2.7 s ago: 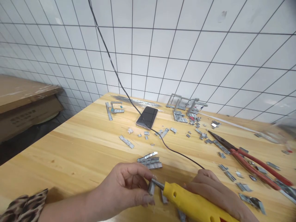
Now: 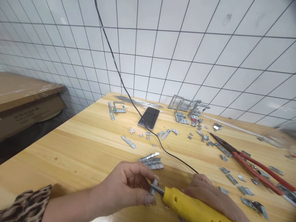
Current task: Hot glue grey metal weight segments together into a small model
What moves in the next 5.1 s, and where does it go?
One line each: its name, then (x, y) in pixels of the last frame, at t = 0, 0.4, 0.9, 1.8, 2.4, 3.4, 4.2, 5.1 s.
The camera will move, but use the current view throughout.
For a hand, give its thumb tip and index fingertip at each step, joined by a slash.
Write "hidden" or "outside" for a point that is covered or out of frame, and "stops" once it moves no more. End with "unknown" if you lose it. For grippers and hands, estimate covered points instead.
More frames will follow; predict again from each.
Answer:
yellow hot glue gun: (195, 208) (198, 204) (197, 206) (194, 210) (230, 190) (245, 160) (219, 194) (205, 198)
grey metal weight piece: (154, 188) (154, 190) (154, 189) (154, 188) (154, 197) outside (171, 174) (170, 175)
left hand: (153, 205)/(155, 181) (154, 208)/(157, 181) (155, 208)/(156, 181) (155, 206)/(156, 182) (148, 209)/(155, 200) outside (175, 186)/(171, 167) (175, 188)/(170, 171)
right hand: (192, 211)/(178, 194) (185, 197)/(176, 190) unknown

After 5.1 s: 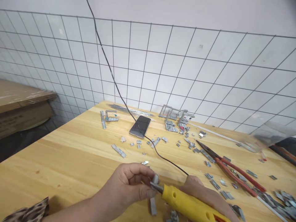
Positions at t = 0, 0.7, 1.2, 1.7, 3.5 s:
yellow hot glue gun: (192, 207) (192, 205) (192, 205) (192, 206) (195, 200)
right hand: (181, 185)/(184, 194) (176, 193)/(186, 199) unknown

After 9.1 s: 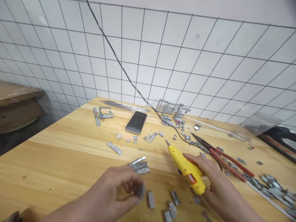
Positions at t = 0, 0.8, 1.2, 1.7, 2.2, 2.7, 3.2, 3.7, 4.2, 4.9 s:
yellow hot glue gun: (185, 168) (170, 164) stops
grey metal weight piece: (141, 190) (143, 199) (144, 200) (146, 199) (147, 199) (146, 200) stops
left hand: (135, 196)/(143, 194) (139, 201)/(145, 205) (139, 204)/(142, 208) (142, 198)/(142, 208) (142, 198)/(141, 209) (141, 201)/(144, 210) (138, 201)/(145, 203) (141, 201)/(142, 209) (140, 204)/(143, 209) (145, 203)/(151, 199)
right hand: (196, 175)/(185, 157) (175, 188)/(165, 183) (153, 196)/(153, 196) (153, 196)/(153, 198) (152, 195)/(154, 201) (151, 195)/(155, 204) (155, 195)/(157, 200) (152, 196)/(157, 203) (152, 197)/(158, 203) (188, 176)/(184, 174)

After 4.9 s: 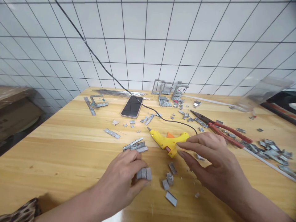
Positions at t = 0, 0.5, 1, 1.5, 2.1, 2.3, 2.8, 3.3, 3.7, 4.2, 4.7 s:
grey metal weight piece: (142, 174) (142, 174) (142, 174) (142, 174) (142, 174) (143, 176) (138, 166) (141, 172) stops
grey metal weight segment: (149, 174) (149, 174) (149, 173) (149, 173) (149, 173) (149, 175) (145, 165) (147, 171) stops
grey metal weight segment: (173, 168) (173, 168) (173, 168) (173, 168) (173, 168) (173, 168) (173, 168) (173, 168) (172, 167) (173, 175) (162, 180)
left hand: (143, 176)/(149, 173) (142, 176)/(149, 174) (143, 175)/(149, 174) (142, 174)/(149, 175) (143, 175)/(149, 173) (144, 177)/(149, 177) (138, 168)/(145, 161) (141, 172)/(149, 167) (142, 173)/(149, 172) (144, 176)/(153, 171) (155, 188)/(163, 184)
right hand: (182, 149)/(178, 148) (181, 150)/(177, 148) (182, 149)/(177, 149) (182, 152)/(175, 151) (181, 153)/(174, 152) (181, 154)/(173, 153) (181, 153)/(174, 152) (181, 156)/(173, 155) (179, 171)/(170, 170) (174, 182)/(169, 173) (166, 191)/(158, 175)

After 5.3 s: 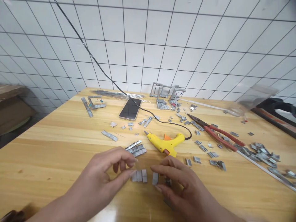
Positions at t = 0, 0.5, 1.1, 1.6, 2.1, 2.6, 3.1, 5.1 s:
grey metal weight segment: (155, 178) (151, 176) (149, 176) stops
left hand: (131, 166)/(135, 168) (126, 173)/(130, 182) (127, 173)/(131, 182) (127, 173)/(132, 181) (126, 173)/(131, 179) (127, 173)/(132, 179) (130, 169)/(115, 186) (145, 213)/(163, 197)
right hand: (162, 182)/(148, 174) (155, 178)/(151, 178) (156, 177)/(148, 170) (154, 178)/(148, 175) (153, 178)/(149, 179) (156, 180)/(153, 183) (154, 178)/(149, 177) (162, 182)/(165, 196)

